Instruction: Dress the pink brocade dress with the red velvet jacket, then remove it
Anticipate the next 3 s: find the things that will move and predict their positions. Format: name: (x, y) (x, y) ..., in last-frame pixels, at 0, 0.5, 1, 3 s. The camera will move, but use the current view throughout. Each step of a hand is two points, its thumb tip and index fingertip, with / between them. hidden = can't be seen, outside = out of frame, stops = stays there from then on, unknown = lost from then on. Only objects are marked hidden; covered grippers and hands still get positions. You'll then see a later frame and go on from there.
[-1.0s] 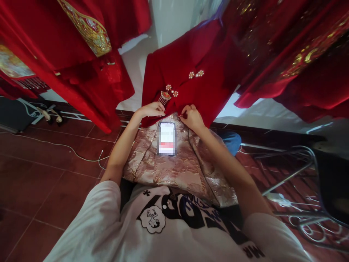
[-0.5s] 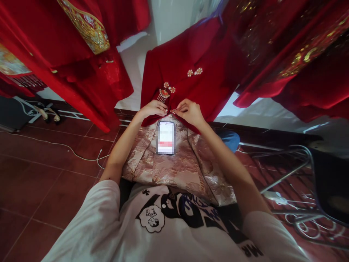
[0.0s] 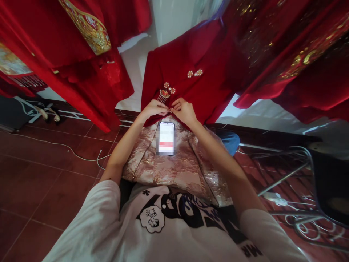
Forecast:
left hand: (168, 112)/(168, 111) (167, 113)/(168, 112) (167, 115)/(167, 110) (174, 84)/(174, 88)
right hand: (172, 110)/(172, 107) (172, 111)/(170, 107) (173, 114)/(171, 106) (183, 96)/(187, 97)

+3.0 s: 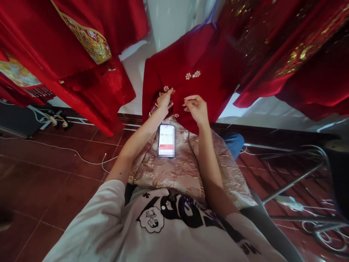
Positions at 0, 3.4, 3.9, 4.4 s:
red velvet jacket: (184, 79) (158, 86) stops
pink brocade dress: (181, 164) (184, 143) stops
right hand: (181, 99)/(186, 99) (250, 61)/(242, 68) unknown

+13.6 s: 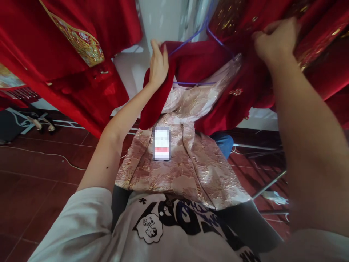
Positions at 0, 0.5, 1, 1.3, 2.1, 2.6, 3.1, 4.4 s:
red velvet jacket: (199, 64) (189, 72) (187, 71) (187, 82) (188, 77) (189, 75) (188, 73) (184, 78)
left hand: (164, 49)/(167, 39) (177, 72)/(180, 61) (174, 64)/(178, 68) (186, 63)/(182, 75) (181, 88)/(179, 87) (182, 89)/(181, 87) (184, 89)/(184, 88) (158, 99)/(157, 98)
right hand: (254, 40)/(252, 42) (204, 67)/(206, 74) (194, 72)/(204, 70) (176, 66)/(185, 69) (178, 83)/(181, 78) (179, 85)/(182, 80) (178, 87)/(183, 78) (166, 103)/(166, 96)

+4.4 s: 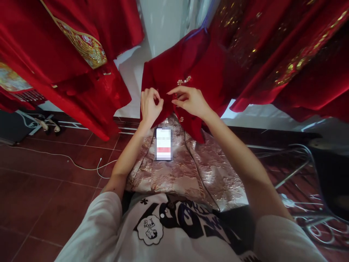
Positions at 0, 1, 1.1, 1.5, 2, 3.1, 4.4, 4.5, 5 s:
left hand: (160, 100)/(159, 99) (162, 106)/(157, 98) (162, 107)/(158, 97) (160, 105)/(158, 96) (159, 100)/(160, 94) (161, 101)/(163, 95) (163, 97)/(162, 95) (163, 97)/(162, 95) (155, 108)/(156, 101)
right hand: (168, 104)/(168, 97) (169, 100)/(172, 100) (169, 100)/(171, 101) (169, 100)/(167, 99) (163, 106)/(160, 102) (162, 93)/(166, 89) (164, 93)/(165, 90) (165, 92)/(166, 91) (174, 103)/(173, 102)

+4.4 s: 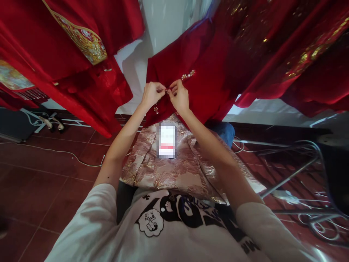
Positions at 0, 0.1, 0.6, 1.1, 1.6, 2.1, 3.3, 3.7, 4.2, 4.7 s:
left hand: (164, 92)/(164, 89) (165, 91)/(163, 89) (156, 103)/(157, 96) (153, 113)/(160, 109) (163, 101)/(166, 100) (161, 111)/(166, 105) (162, 113)/(163, 109) (162, 111)/(165, 108) (161, 110)/(163, 109) (166, 112)/(164, 108)
right hand: (166, 87)/(167, 85) (167, 87)/(167, 85) (176, 98)/(176, 97) (175, 116)/(179, 115) (179, 111)/(187, 108) (175, 105)/(179, 104) (169, 110)/(166, 114) (165, 112)/(164, 113) (162, 116)/(162, 113) (191, 105)/(186, 96)

